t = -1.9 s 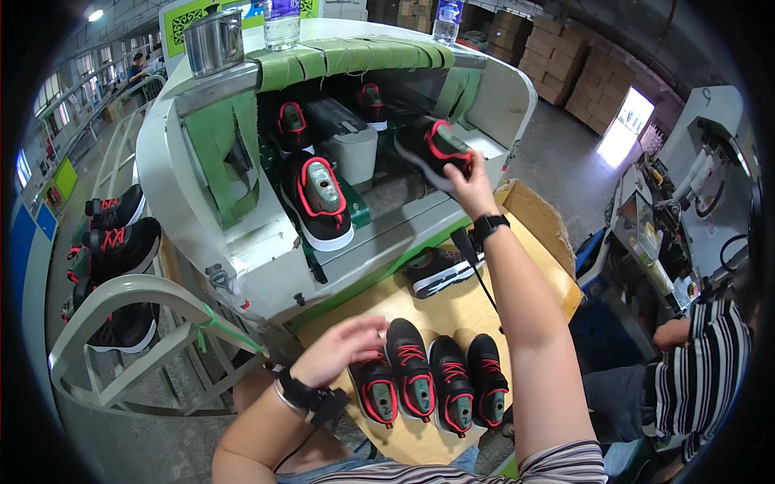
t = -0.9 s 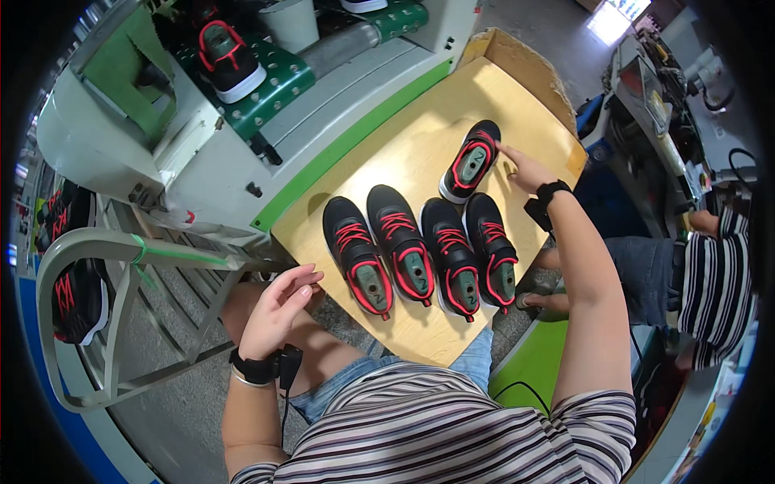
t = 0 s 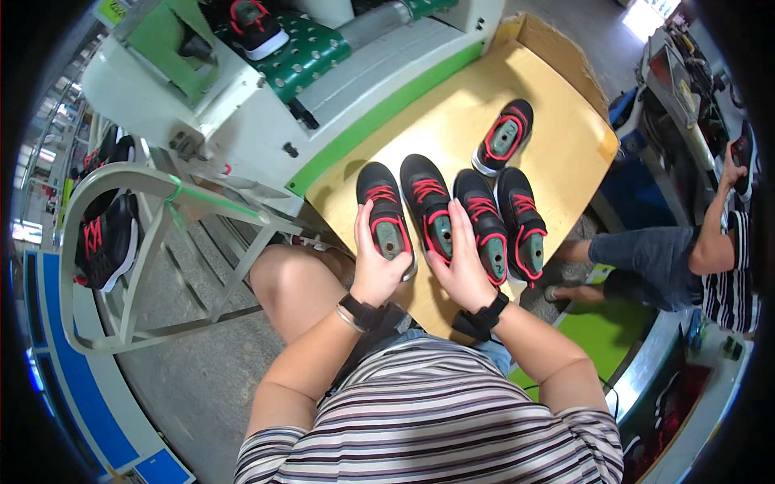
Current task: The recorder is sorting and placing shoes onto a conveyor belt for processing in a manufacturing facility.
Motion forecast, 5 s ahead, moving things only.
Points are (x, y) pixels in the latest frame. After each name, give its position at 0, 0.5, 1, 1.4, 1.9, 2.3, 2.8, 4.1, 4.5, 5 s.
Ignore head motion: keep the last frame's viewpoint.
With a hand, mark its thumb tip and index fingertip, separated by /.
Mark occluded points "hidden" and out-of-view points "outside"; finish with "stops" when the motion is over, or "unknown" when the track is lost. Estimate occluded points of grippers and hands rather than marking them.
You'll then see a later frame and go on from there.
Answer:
black sneaker with red trim: (384, 218) (316, 46) (313, 49) (289, 61) (268, 48) (249, 18) stops
black sneaker with red trim: (427, 206) (430, 208) (457, 78) outside outside stops
black sneaker with red trim: (503, 137) (503, 137) (503, 137) (503, 137) (503, 137) (503, 137) (503, 137) (347, 114) (309, 43) (305, 41)
black sneaker with red trim: hidden (573, 94) (573, 94) (573, 94) (545, 127) (561, 213) (578, 204) (487, 197) (478, 201) outside
left hand: (405, 251)/(368, 203) (333, 64)/(269, 41) (332, 34)/(260, 20) (298, 28)/(244, 28) (287, 19)/(236, 14) (367, 209)/(346, 155) (428, 256)/(404, 193) (349, 146)/(287, 95) (349, 42)/(282, 11) (334, 22)/(263, 13)
right hand: (432, 254)/(455, 204) (430, 252)/(449, 207) (479, 103)/(502, 61) (403, 4)/outside (547, 149)/(576, 131) (554, 243)/(587, 229) (580, 227)/(589, 208) (513, 217)/(526, 178) (503, 217)/(513, 190) outside

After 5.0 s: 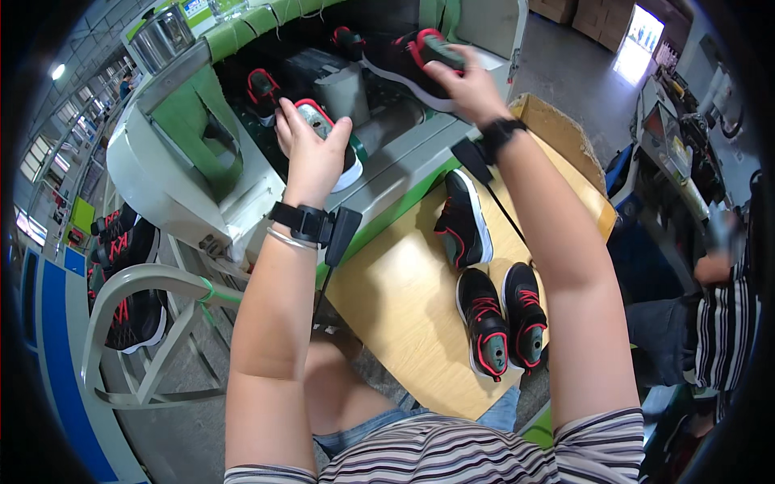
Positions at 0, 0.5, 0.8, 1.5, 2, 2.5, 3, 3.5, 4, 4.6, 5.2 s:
black sneaker with red trim: (482, 322) (482, 322) (482, 322) (482, 322) (482, 322) (482, 322) (482, 322) (443, 330) stops
black sneaker with red trim: (524, 315) (524, 315) (524, 315) (524, 311) (518, 307) (514, 307) (514, 307) (479, 313) stops
black sneaker with red trim: (322, 139) (305, 119) (298, 116) stops
black sneaker with red trim: (414, 65) (393, 61) (393, 61) (393, 61) (393, 61) (393, 61) (393, 61) (393, 61) (393, 61) hidden hidden
black sneaker with red trim: (463, 218) (459, 215) (444, 238) (416, 313) (443, 327) (437, 322) (437, 322) (399, 335) (391, 335) stops
black sneaker with red trim: hidden hidden hidden hidden hidden (547, 189) (547, 189) (547, 189) (544, 177) (521, 293) (523, 310)
left hand: (349, 120)/(282, 100) (336, 108)/(275, 89) (405, 254)/(354, 220) (441, 351)/(405, 301) (431, 330)/(419, 296) (466, 340)/(476, 309) (464, 345)/(476, 312) (437, 351)/(436, 323) stops
right hand: (434, 68)/(454, 46) (458, 242)/(472, 189) (461, 241)/(466, 215) (516, 340)/(546, 305) (511, 337)/(538, 306) (508, 334)/(536, 304) (508, 336)/(536, 306) (476, 350)/(497, 313) (536, 151)/(551, 154) (512, 295)/(520, 300) (515, 334)/(543, 306)

